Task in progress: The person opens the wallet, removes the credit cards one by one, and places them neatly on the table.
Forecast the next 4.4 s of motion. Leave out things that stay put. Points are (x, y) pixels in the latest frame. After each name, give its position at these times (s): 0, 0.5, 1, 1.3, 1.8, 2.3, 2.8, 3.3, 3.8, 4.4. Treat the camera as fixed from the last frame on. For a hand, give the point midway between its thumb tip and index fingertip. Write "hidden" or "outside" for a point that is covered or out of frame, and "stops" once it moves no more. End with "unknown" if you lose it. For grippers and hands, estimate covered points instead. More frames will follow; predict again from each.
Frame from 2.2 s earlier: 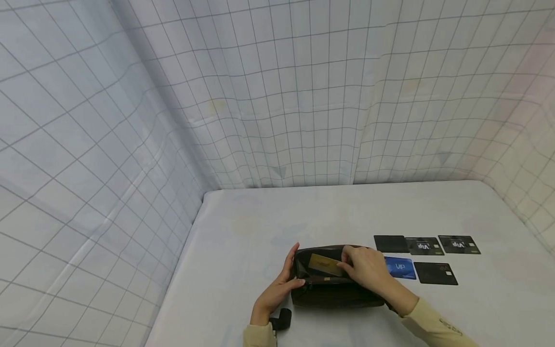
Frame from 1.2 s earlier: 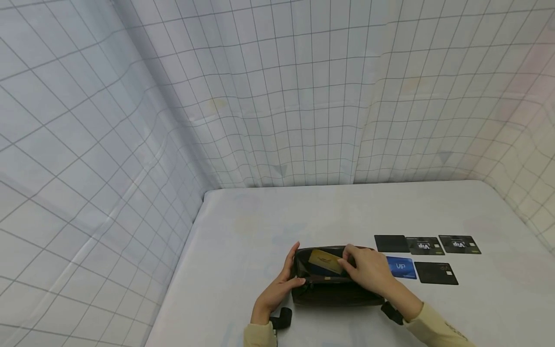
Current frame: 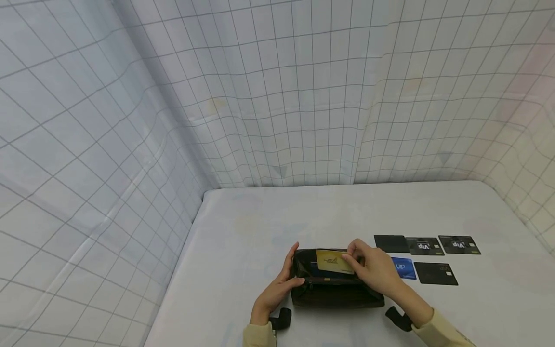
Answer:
gold card: (335, 262) (338, 262) (341, 261) (351, 257) (393, 253) (444, 261) (472, 275) stops
right hand: (335, 257) (337, 256) (341, 252) (351, 247) (395, 241) (446, 248) (477, 264) (480, 267) (480, 270) (479, 273)

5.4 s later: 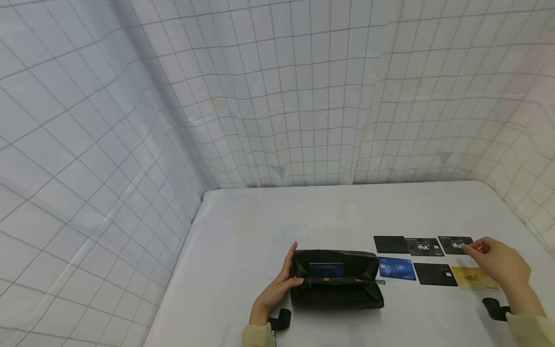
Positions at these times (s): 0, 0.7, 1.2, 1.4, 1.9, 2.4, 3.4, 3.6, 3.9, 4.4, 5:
right hand: (459, 249) (363, 248) (325, 273) (320, 277) (327, 275) (331, 270) (332, 275) (329, 274) (329, 274) (326, 270) (323, 272)

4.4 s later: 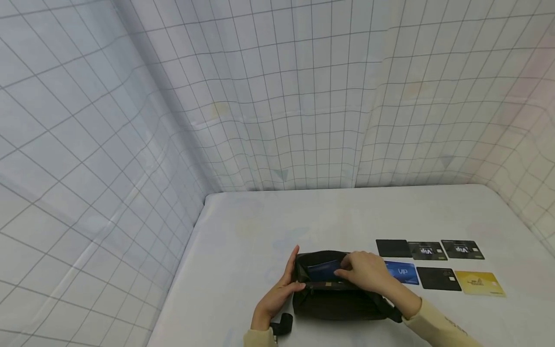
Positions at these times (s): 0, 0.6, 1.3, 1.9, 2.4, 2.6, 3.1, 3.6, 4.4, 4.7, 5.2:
blue card with silver stripe: (325, 273) (326, 275) (325, 275) (328, 271) (333, 266) (338, 264) (360, 254) (398, 255) (412, 303) (411, 305) (410, 307)
right hand: (328, 273) (325, 276) (326, 273) (327, 266) (333, 259) (339, 255) (365, 247) (405, 250) (411, 295) (413, 298) (414, 304)

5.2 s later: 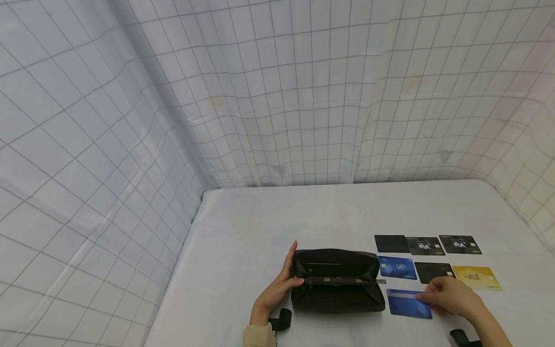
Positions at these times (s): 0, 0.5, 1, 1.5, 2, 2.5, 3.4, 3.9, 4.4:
right hand: (412, 299) (412, 300) (412, 299) (413, 300) (402, 278) (356, 254) (328, 266) stops

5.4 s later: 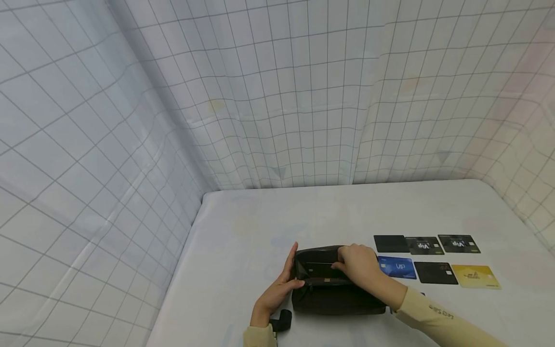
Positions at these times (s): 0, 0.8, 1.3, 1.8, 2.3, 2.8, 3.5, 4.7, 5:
black chip card: (325, 270) (325, 270) (327, 269) (329, 267) (332, 266) (339, 263) (377, 258) (453, 301) (455, 306)
right hand: (328, 267) (327, 268) (328, 264) (329, 261) (331, 259) (339, 253) (382, 249) (452, 287) (454, 294)

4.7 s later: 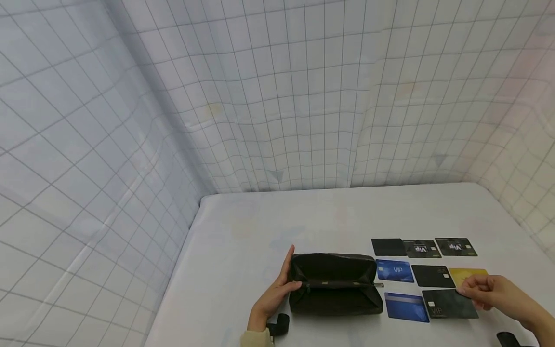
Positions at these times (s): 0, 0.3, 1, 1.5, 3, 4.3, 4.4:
right hand: (450, 290) (451, 297) (452, 301) (452, 302) (429, 263) (345, 280) (345, 278)

